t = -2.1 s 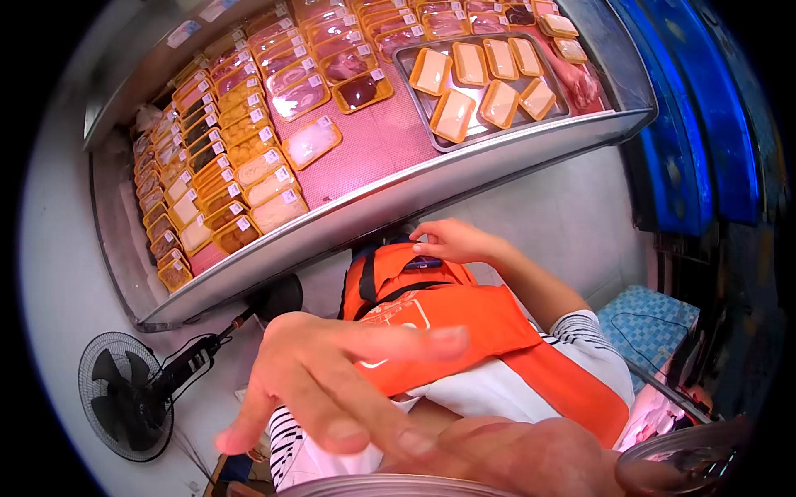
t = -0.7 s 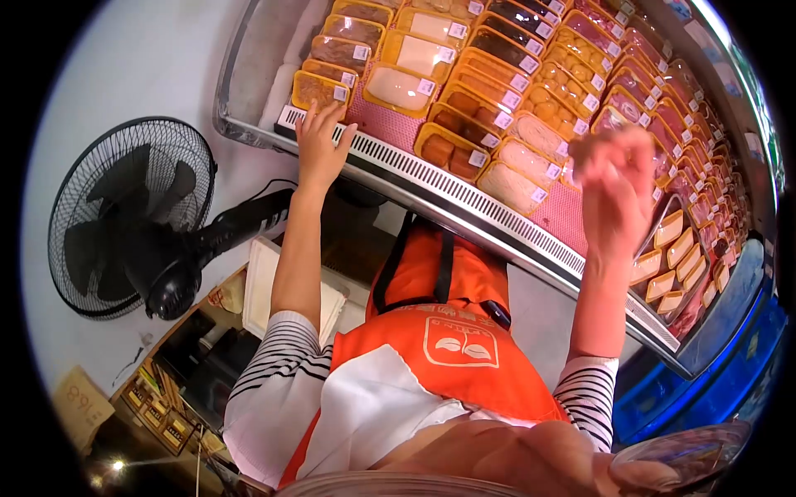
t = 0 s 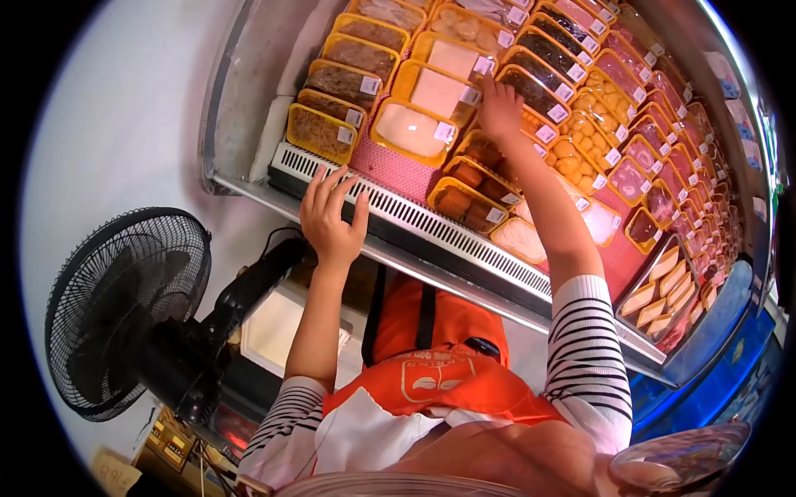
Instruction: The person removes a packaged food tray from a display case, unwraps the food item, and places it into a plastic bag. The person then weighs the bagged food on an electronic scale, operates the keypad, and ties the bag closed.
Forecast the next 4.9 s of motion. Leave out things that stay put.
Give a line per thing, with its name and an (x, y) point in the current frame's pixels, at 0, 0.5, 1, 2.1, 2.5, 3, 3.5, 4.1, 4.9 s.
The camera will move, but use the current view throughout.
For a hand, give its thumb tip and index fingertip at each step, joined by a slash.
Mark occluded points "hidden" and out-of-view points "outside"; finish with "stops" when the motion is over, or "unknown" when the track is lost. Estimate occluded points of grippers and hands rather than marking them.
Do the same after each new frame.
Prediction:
yellow plastic tray: (435, 93) (435, 92) (428, 93) (612, 336) (609, 387) (567, 402) (535, 411) (500, 445) (524, 484)
folded pale tofu sheets: (438, 93) (437, 92) (429, 93) (615, 339) (611, 390) (568, 405) (535, 412) (500, 446) (522, 486)
clear cling film with price label: (440, 93) (440, 92) (431, 93) (614, 339) (610, 390) (566, 406) (533, 413) (499, 446) (522, 485)
yellow tray of wrapped white food: (413, 130) (413, 130) (413, 130) (422, 136) (420, 129) (461, 108) outside hidden hidden
left hand: (363, 193)/(355, 180) (359, 193)/(356, 181) (361, 194)/(356, 182) (407, 161)/(453, 121) (404, 144)/(451, 121) (465, 127)/(485, 86) outside/(591, 494) outside (548, 490)/(535, 484)
right hand: (486, 100)/(488, 78) (482, 92)/(483, 89) (467, 90)/(472, 87) (636, 368)/(631, 366) (607, 424)/(604, 418) (561, 435)/(560, 433) (527, 434)/(525, 432) (486, 464)/(485, 463) (506, 494)/(506, 492)

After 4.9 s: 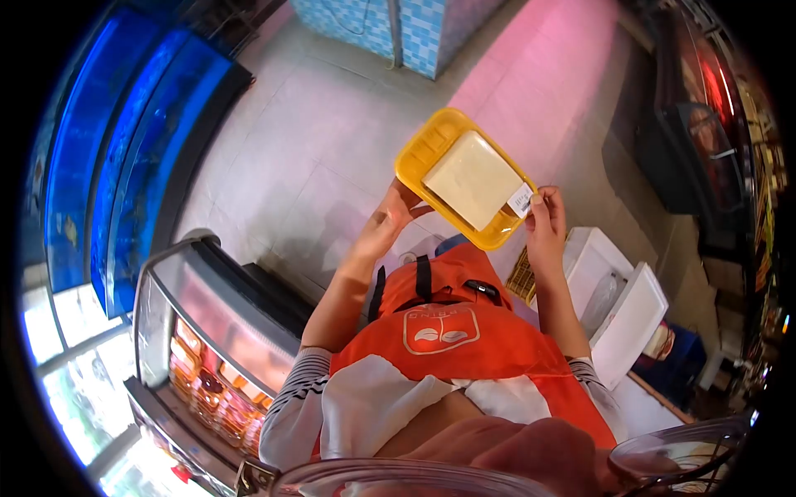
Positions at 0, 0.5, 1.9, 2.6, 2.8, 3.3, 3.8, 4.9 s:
yellow plastic tray: (465, 178) (522, 57) outside outside outside outside stops
folded pale tofu sheets: (473, 180) (523, 56) outside outside outside outside stops
clear cling film with price label: (471, 180) (524, 60) outside outside outside outside stops
left hand: (392, 206)/(422, 167) (484, 33)/(529, 44) outside outside outside outside outside outside
right hand: (536, 197)/(534, 201) (560, 100)/(560, 100) outside outside outside outside outside outside

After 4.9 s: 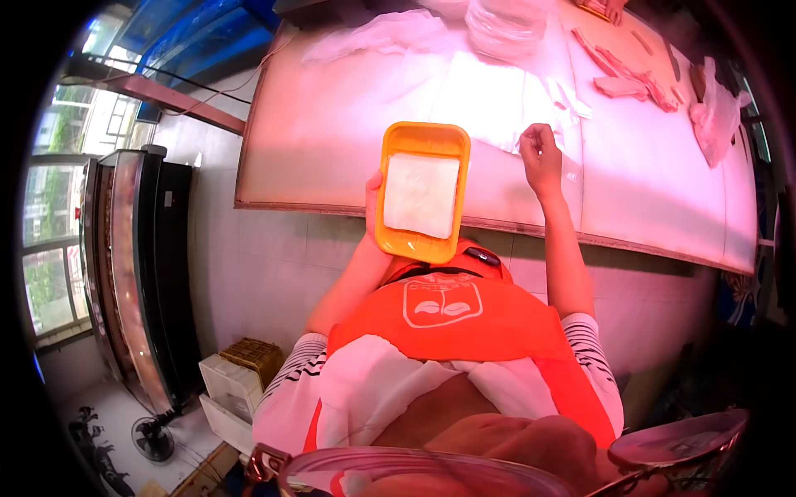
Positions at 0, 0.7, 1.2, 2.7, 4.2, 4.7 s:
yellow plastic tray: (422, 191) (415, 180) (421, 194) (465, 175) stops
folded pale tofu sheets: (420, 195) (407, 183) (411, 197) (462, 178) (469, 180) (469, 180)
clear cling film with price label: (422, 191) (403, 174) (410, 184) (329, 160) stops
thin translucent plastic bag: hidden hidden hidden hidden outside (482, 134)
left hand: (380, 169)/(432, 158) (363, 175)/(405, 154) (373, 183)/(404, 170) (346, 167)/(334, 153) (439, 134)/(399, 102) (441, 176)/(439, 142)
right hand: (525, 139)/(528, 136) (456, 208)/(454, 216) (447, 233)/(450, 232) (483, 206)/(485, 210) (670, 2)/outside (445, 209)/(496, 127)

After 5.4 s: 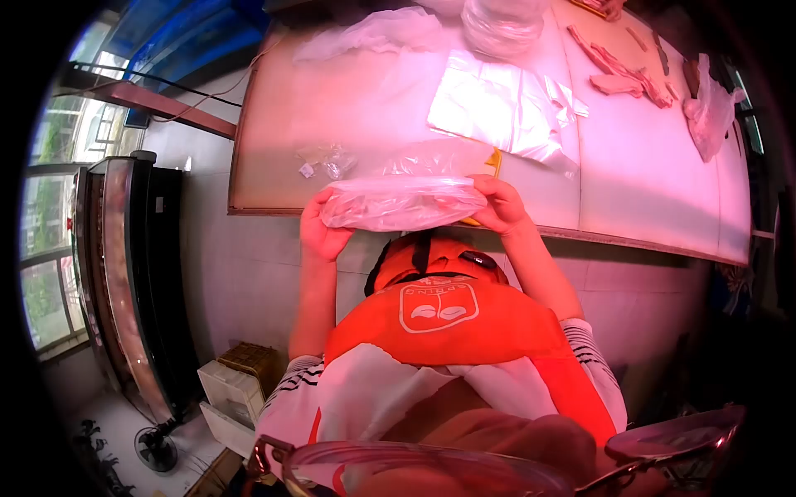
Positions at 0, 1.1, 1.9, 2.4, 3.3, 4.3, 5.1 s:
yellow plastic tray: (488, 174) (488, 174) (465, 179) (470, 174) (473, 125) (402, 140) (402, 140)
folded pale tofu sheets: (469, 182) (469, 182) (469, 180) (480, 175) (509, 162) (519, 128) (463, 234)
thin translucent plastic bag: (404, 199) (564, 187) (574, 191) (510, 197) (498, 204) (507, 164) (462, 230)
left hand: (330, 188)/(352, 182) (503, 276)/(504, 286) (438, 201)/(427, 195) (463, 190)/(456, 192) (446, 124)/(434, 130) (486, 179)/(495, 169) (480, 251)/(506, 217)
right hand: (477, 181)/(455, 178) (541, 173)/(539, 165) (535, 139)/(538, 117) (491, 165)/(494, 158) (559, 169)/(536, 145) (587, 136)/(551, 95) (493, 199)/(460, 185)

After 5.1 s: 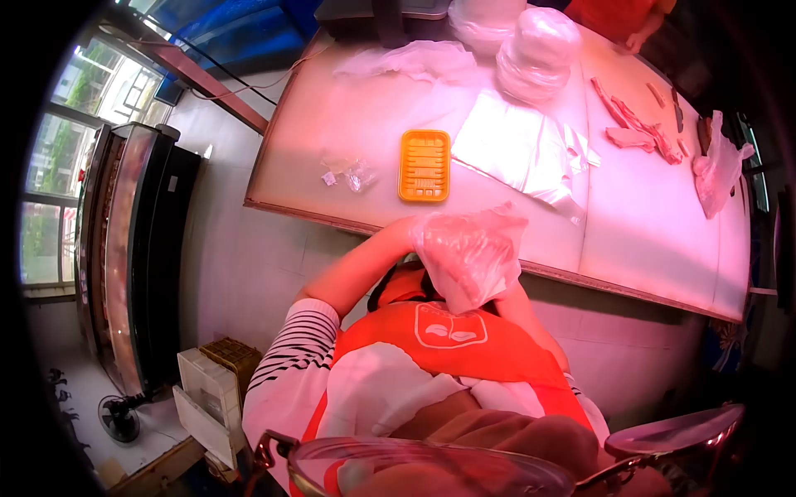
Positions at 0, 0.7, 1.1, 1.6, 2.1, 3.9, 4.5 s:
folded pale tofu sheets: (470, 258) (510, 215) (501, 220) (510, 226) (500, 221) stops
thin translucent plastic bag: (470, 255) (505, 220) (497, 223) (504, 226) (501, 235) stops
left hand: (487, 270)/(515, 241) (490, 255)/(487, 179) (481, 203)/(476, 154) (473, 211)/(476, 196) (316, 161)/(325, 150) unknown
right hand: (504, 225)/(476, 209) (515, 208)/(503, 196) (522, 205)/(515, 197) (546, 223)/(544, 211) (570, 229)/(572, 217) unknown

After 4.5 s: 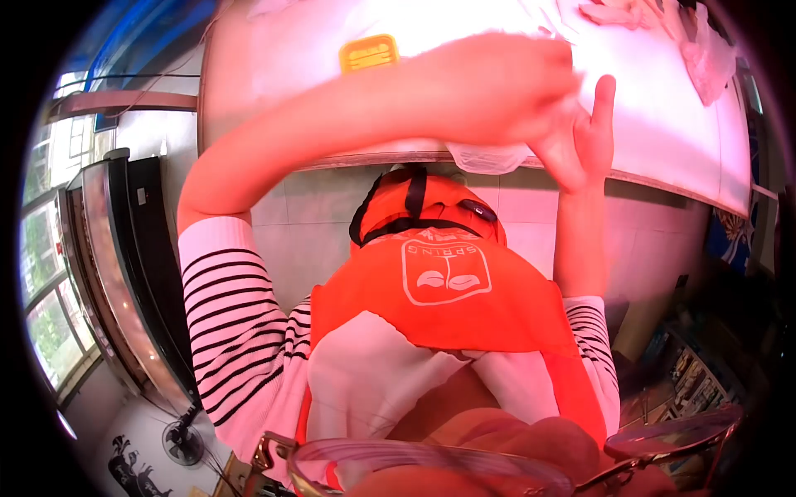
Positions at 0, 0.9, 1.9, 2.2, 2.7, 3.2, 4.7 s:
yellow plastic tray: (369, 57) (369, 57) (369, 57) (369, 57) (369, 57) (369, 57) (362, 74)
clear cling film with price label: hidden hidden (437, 70) (368, 49) (285, 195) hidden (288, 120)
thin translucent plastic bag: (489, 152) (496, 126) (484, 138) (473, 137) (472, 100) (234, 78) outside
left hand: (546, 114)/(548, 89) (499, 102)/(489, 95) (450, 62)/(443, 50) (363, 36)/(357, 35) (274, 189)/(260, 179) (202, 90)/(201, 71) (259, 72)/(279, 84)
right hand: (607, 80)/(532, 56) (502, 123)/(488, 106) (535, 164)/(559, 138) (516, 128)/(515, 116) outside (137, 90)/(138, 76) (390, 102)/(400, 107)

